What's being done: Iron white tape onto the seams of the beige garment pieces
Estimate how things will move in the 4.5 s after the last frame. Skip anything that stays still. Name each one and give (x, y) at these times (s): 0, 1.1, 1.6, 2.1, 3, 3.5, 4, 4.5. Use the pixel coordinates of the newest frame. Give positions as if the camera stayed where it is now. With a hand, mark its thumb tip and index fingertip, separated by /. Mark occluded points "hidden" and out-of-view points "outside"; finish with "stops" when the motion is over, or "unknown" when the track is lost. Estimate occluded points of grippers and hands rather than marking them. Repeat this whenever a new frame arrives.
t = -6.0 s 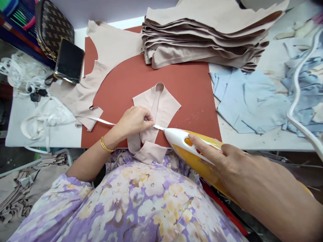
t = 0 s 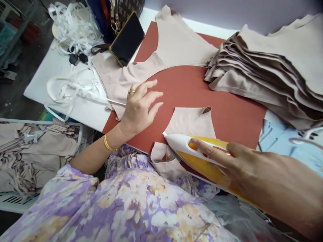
yellow and white iron: hidden (220, 145) (277, 173) outside stops
beige garment piece: (184, 131) (184, 131) (188, 139) (183, 136) (189, 131) (189, 135) (188, 137) (191, 136)
short white tape piece: hidden hidden (178, 144) (178, 144) (174, 134) (190, 151) (261, 205) hidden
left hand: (163, 106)/(165, 98) (178, 132)/(178, 124) (186, 128)/(191, 134) (195, 126)/(205, 119) (172, 130)/(175, 130) (181, 130)/(185, 133) (175, 139)/(187, 137) (182, 129)/(181, 130)

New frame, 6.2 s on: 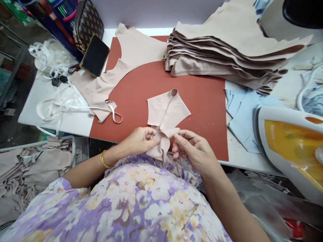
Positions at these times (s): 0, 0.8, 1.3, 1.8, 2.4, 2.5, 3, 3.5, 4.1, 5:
left hand: (163, 142)/(160, 142) (161, 137)/(161, 136) (167, 131)/(159, 138) (165, 130)/(157, 138) (165, 131)/(158, 138) (165, 131)/(159, 138) (166, 131)/(159, 138) (163, 132)/(157, 137) stops
right hand: (175, 136)/(171, 138) (173, 146)/(170, 140) (175, 145)/(173, 140) (175, 144)/(173, 139) (173, 142)/(172, 137) (173, 142)/(172, 137) (173, 140)/(171, 135) (171, 135)/(172, 138) (168, 138)/(171, 139) (170, 131)/(171, 136)

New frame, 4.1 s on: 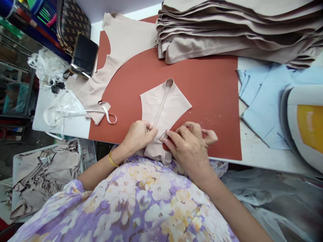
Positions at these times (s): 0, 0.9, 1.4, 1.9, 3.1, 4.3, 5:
yellow and white iron: (306, 126) (306, 126) (258, 141) (227, 151) hidden (188, 144) (199, 152)
beige garment piece: (163, 118) (163, 117) (163, 120) (162, 120) (159, 111) (156, 111) (143, 112)
left hand: (158, 129)/(153, 136) (157, 130)/(153, 136) (157, 130)/(153, 136) (157, 130)/(153, 137) (165, 141)/(162, 123) (159, 131)/(157, 121) (129, 152)/(129, 154)
right hand: (165, 136)/(169, 137) (166, 129)/(169, 134) unknown

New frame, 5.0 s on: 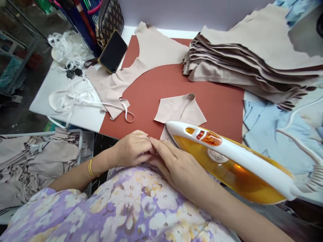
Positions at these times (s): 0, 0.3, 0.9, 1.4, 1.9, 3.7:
yellow and white iron: (230, 161) (230, 161) (230, 161) (215, 153) (220, 160) (209, 151)
left hand: (152, 152)/(150, 153) (148, 144)/(149, 145) (158, 120)/(154, 125) (163, 119)/(157, 123) (161, 124)/(156, 129) (154, 125)/(152, 129)
right hand: (156, 159)/(150, 145) (164, 148)/(161, 151) (162, 151)/(163, 146) (220, 150)/(196, 129) (233, 162)/(203, 136) (222, 152)/(188, 137)

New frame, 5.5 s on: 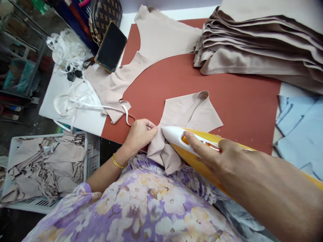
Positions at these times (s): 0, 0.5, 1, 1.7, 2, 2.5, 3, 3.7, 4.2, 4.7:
yellow and white iron: hidden (213, 157) (228, 175) (213, 151) (211, 149) (209, 147) (208, 145) (206, 143) (210, 140) (229, 169)
left hand: (157, 129)/(155, 131) (158, 127)/(155, 131) (143, 130)/(143, 121) (166, 135)/(166, 124) (165, 134)/(165, 122) (164, 132)/(163, 120) (167, 131)/(162, 118) (165, 130)/(161, 117) (160, 110)/(161, 98) (148, 109)/(157, 99)

